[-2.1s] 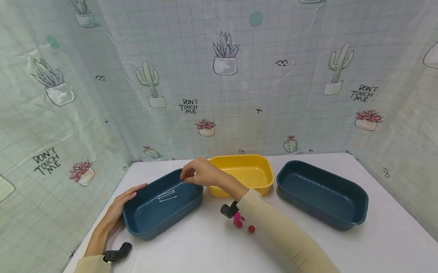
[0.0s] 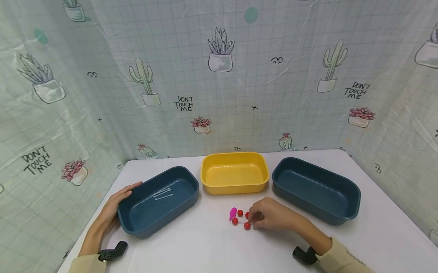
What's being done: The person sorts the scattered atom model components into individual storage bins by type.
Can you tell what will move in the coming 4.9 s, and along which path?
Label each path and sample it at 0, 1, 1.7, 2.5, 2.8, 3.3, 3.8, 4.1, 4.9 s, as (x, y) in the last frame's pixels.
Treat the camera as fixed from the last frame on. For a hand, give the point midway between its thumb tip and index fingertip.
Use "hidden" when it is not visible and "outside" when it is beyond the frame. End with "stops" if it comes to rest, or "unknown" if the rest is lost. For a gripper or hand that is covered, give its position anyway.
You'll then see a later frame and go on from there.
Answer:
thin white bond stick: (246, 223) (253, 215) (243, 200) (198, 181) (181, 179) (162, 191) (159, 198) stops
right hand: (249, 226) (253, 218) (237, 204) (202, 181) (183, 179) (164, 189) (162, 199) (164, 201) (166, 198)

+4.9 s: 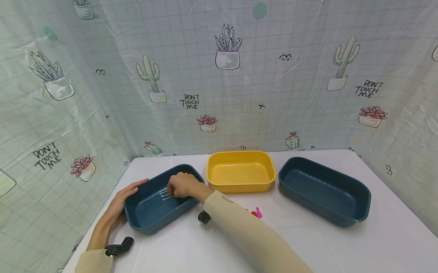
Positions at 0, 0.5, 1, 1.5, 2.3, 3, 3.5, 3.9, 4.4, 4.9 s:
left hand: (140, 184) (140, 184) (140, 184) (141, 184) (134, 171) (199, 181) (214, 185) (213, 178) (212, 171) (213, 171)
right hand: (172, 196) (169, 192) (178, 186) (200, 178) (244, 185) (259, 207) (258, 208) (257, 210) stops

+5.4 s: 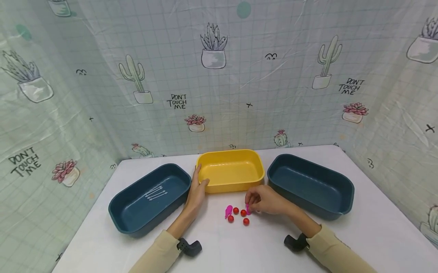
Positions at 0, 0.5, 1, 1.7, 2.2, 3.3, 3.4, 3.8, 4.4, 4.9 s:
pink teardrop-shaped model piece: (248, 210) (246, 201) (230, 177) (214, 165) (211, 176) stops
right hand: (246, 208) (243, 201) (228, 176) (211, 163) (209, 172) (209, 175) (209, 175) (211, 171) (221, 172) (225, 199)

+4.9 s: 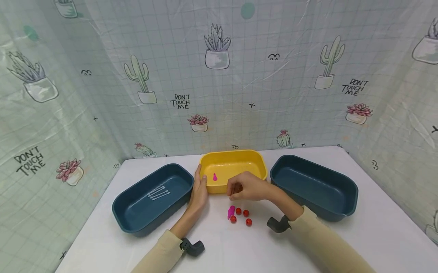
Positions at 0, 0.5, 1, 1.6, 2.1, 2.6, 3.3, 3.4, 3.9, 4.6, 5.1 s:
pink teardrop-shaped model piece: (230, 210) (230, 210) (231, 211) (231, 211) (229, 210) (228, 200) (227, 179) (226, 176) (224, 166) (225, 174) (224, 177)
right hand: (228, 198) (227, 212) (227, 215) (229, 214) (228, 211) (225, 203) (222, 177) (221, 172) (219, 162) (222, 169) (221, 173)

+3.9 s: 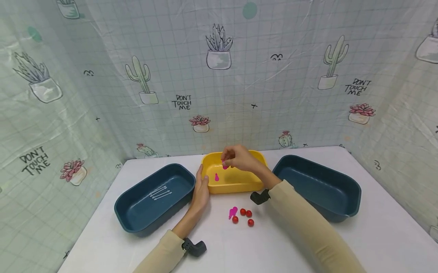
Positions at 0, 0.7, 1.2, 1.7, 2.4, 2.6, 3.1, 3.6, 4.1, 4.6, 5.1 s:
pink teardrop-shaped model piece: (225, 166) (226, 174) stops
right hand: (221, 162) (223, 170) (222, 173) (222, 173) (221, 173) (222, 170) (226, 170) (230, 191) (232, 208) (231, 212) (230, 213)

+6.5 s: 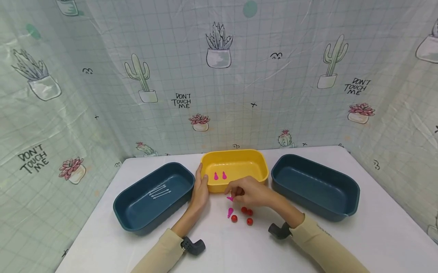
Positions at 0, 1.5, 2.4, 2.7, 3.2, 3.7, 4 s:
pink teardrop-shaped model piece: (231, 199) (234, 166) (233, 175) stops
right hand: (228, 200) (230, 163) (230, 171) stops

